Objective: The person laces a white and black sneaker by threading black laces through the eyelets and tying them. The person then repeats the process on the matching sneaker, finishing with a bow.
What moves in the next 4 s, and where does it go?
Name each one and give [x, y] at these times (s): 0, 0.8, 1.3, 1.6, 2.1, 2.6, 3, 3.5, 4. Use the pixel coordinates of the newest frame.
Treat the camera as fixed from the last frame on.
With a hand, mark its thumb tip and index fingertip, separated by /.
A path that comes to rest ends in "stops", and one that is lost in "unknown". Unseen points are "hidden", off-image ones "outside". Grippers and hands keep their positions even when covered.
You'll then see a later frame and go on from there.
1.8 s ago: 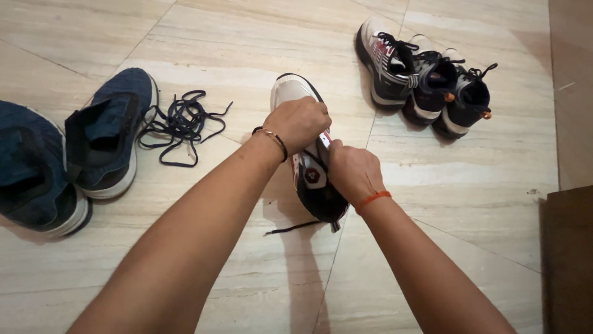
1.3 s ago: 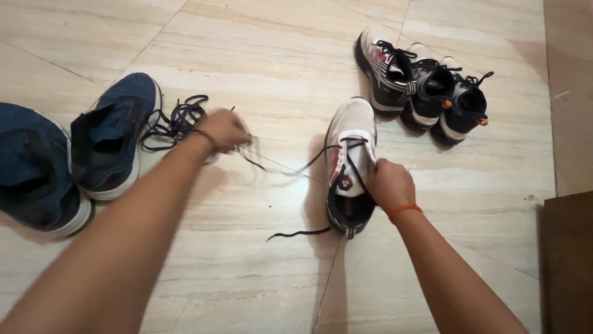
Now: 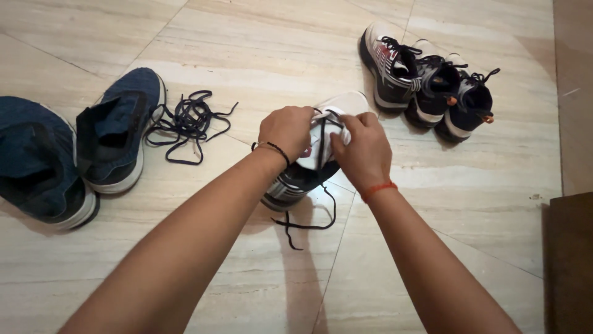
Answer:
white and black sneaker: [313, 150] [303, 148] [322, 145] [308, 148] [318, 155] [279, 149] [309, 149] [250, 138] [300, 143]
black shoelace: [322, 158] [310, 137] [330, 128] [328, 123] [326, 149] [303, 128] [318, 138] [296, 130] [309, 141]
left hand: [305, 140]/[311, 125] [298, 120]/[299, 121] [308, 115]/[310, 113] [296, 130]/[300, 121] [312, 134]/[313, 133] [270, 133]/[268, 122] [307, 129]/[306, 124] [246, 124]/[244, 116] [300, 124]/[302, 122]
right hand: [332, 135]/[341, 118] [344, 124]/[350, 122] [380, 116]/[385, 124] [374, 131]/[382, 125] [334, 125]/[339, 128] [384, 134]/[391, 128] [331, 125]/[338, 125] [413, 139]/[417, 143] [331, 131]/[340, 132]

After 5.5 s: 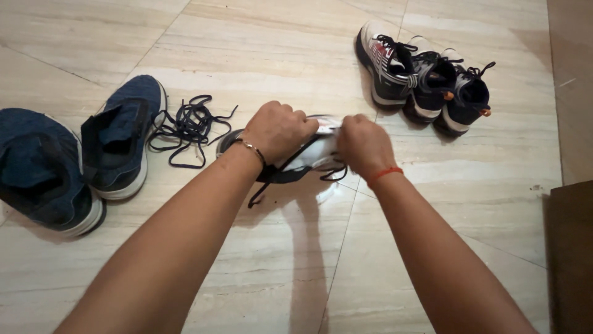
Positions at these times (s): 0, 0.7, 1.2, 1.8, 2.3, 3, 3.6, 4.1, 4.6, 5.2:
white and black sneaker: [292, 151] [286, 148] [267, 154] [294, 154] [286, 146] [278, 161] [275, 166] [257, 153] [283, 159] [265, 167]
black shoelace: [310, 148] [325, 145] [334, 163] [343, 165] [334, 159] [353, 165] [353, 167] [330, 146] [374, 157] [375, 172]
left hand: [302, 130]/[302, 130] [295, 128]/[296, 128] [273, 135]/[275, 135] [293, 133]/[297, 133] [278, 127]/[284, 124] [273, 138]/[275, 138] [299, 169]/[292, 160] [279, 143]/[275, 140] [312, 146]/[305, 142] [280, 140]/[277, 138]
right hand: [343, 133]/[350, 134] [344, 135]/[335, 113] [369, 136]/[368, 126] [390, 140]/[389, 138] [336, 158]/[338, 146] [379, 114]/[372, 125] [309, 166]/[314, 155] [348, 149]/[345, 143] [324, 144]/[321, 135] [409, 155]/[412, 154]

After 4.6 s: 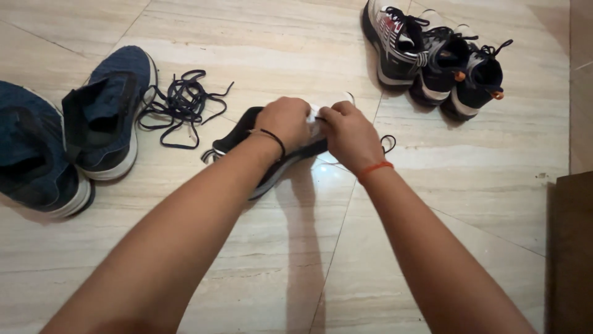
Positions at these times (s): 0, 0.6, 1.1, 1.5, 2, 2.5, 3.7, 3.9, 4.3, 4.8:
white and black sneaker: [280, 142] [261, 150] [299, 159] [295, 165] [295, 165] [291, 161] [272, 111] stops
black shoelace: [380, 142] [377, 159] [368, 153] [356, 167] [263, 101] [214, 113] stops
white and black sneaker: [394, 44] [394, 44] [394, 44] [394, 44] [394, 44] [394, 44] [394, 44] [360, 72] [391, 69] [317, 149]
black shoelace: [403, 18] [403, 18] [403, 18] [403, 18] [403, 18] [403, 18] [403, 18] [403, 18] [399, 61] [327, 116]
left hand: [312, 128]/[304, 123] [278, 121]/[274, 119] [324, 125]/[316, 140] [285, 113]/[286, 119] [218, 96]/[217, 103] [241, 116]/[238, 116] [280, 110]/[269, 109] [268, 119]/[260, 112] [284, 120]/[276, 113] [307, 122]/[294, 118]
right hand: [324, 127]/[322, 117] [413, 139]/[417, 138] [352, 170]/[374, 139] [355, 171]/[358, 163] [264, 88]/[264, 82] [305, 144]/[341, 115] [357, 126]/[367, 90] [360, 131]/[368, 85] [381, 129]/[382, 126] [302, 157]/[311, 153]

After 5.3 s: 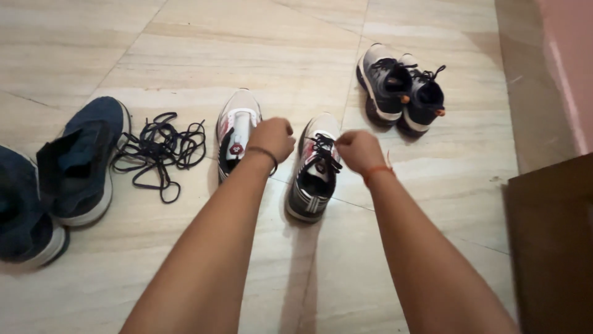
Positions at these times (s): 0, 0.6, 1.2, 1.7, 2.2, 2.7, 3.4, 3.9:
white and black sneaker: [315, 169] [309, 184] [305, 189] [304, 189] [306, 189] [299, 187] [294, 183] [293, 181]
black shoelace: [324, 151] [312, 167] [315, 172] [314, 174] [325, 167] [324, 171] [293, 167] [302, 172]
left hand: [292, 138]/[290, 134] [310, 190]/[299, 167] [304, 193]/[297, 175] [305, 192]/[307, 167] [321, 179]/[319, 173] [312, 151]/[307, 151] [255, 136]/[254, 126] [297, 191]/[302, 170]
right hand: [337, 145]/[336, 144] [313, 160]/[314, 159] [339, 159]/[342, 148] [322, 174]/[322, 175] [323, 143]/[322, 145] [384, 145]/[383, 147] [318, 168]/[324, 145] [304, 185]/[311, 178]

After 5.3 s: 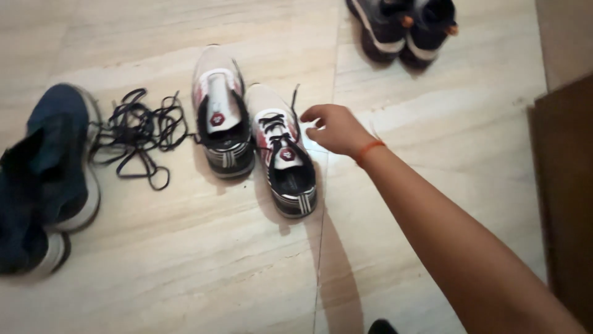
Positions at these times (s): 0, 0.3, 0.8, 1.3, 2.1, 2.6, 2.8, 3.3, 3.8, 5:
black shoelace: [276, 130] [278, 128] [276, 131] [279, 126] [293, 134] [293, 141] [292, 140] [293, 140] [285, 135] [278, 133]
left hand: [217, 42]/[211, 34] [213, 54]/[207, 49] [206, 59]/[200, 56] [229, 60]/[223, 59] [285, 151]/[278, 126] [284, 143]/[281, 134] [279, 142]/[277, 136] [284, 127]/[286, 125] [267, 125]/[270, 124] [287, 178]/[269, 178]
right hand: [309, 133]/[301, 122] [290, 155]/[283, 139] [291, 142]/[281, 134] [299, 131]/[291, 124] [310, 133]/[310, 125] [292, 162]/[301, 146] [290, 162]/[306, 154] [291, 153]/[304, 149] [309, 151]/[318, 153] [290, 159]/[278, 125]

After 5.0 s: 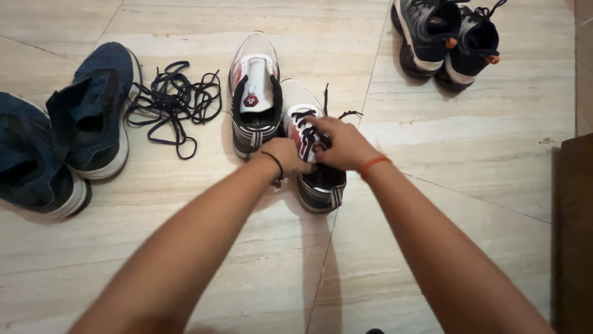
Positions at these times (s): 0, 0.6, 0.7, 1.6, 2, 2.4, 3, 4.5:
white and black sneaker: [311, 147] [332, 143] [330, 143] [331, 144] [328, 139] [315, 130] [296, 140] [310, 130]
black shoelace: [309, 128] [341, 132] [341, 122] [333, 123] [331, 108] [335, 106] [316, 110] [334, 102]
left hand: [310, 171]/[292, 168] [337, 133]/[335, 124] [343, 102]/[336, 108] [323, 127]/[323, 118] [318, 114]/[315, 110] [317, 106]/[314, 101] [294, 105]/[290, 104] [310, 95]/[309, 92]
right hand: [316, 155]/[310, 119] [342, 104]/[346, 120] [358, 92]/[364, 106] [329, 134]/[334, 129] [332, 117]/[337, 119] [357, 105]/[359, 94] [389, 94]/[397, 95] [347, 100]/[355, 103]

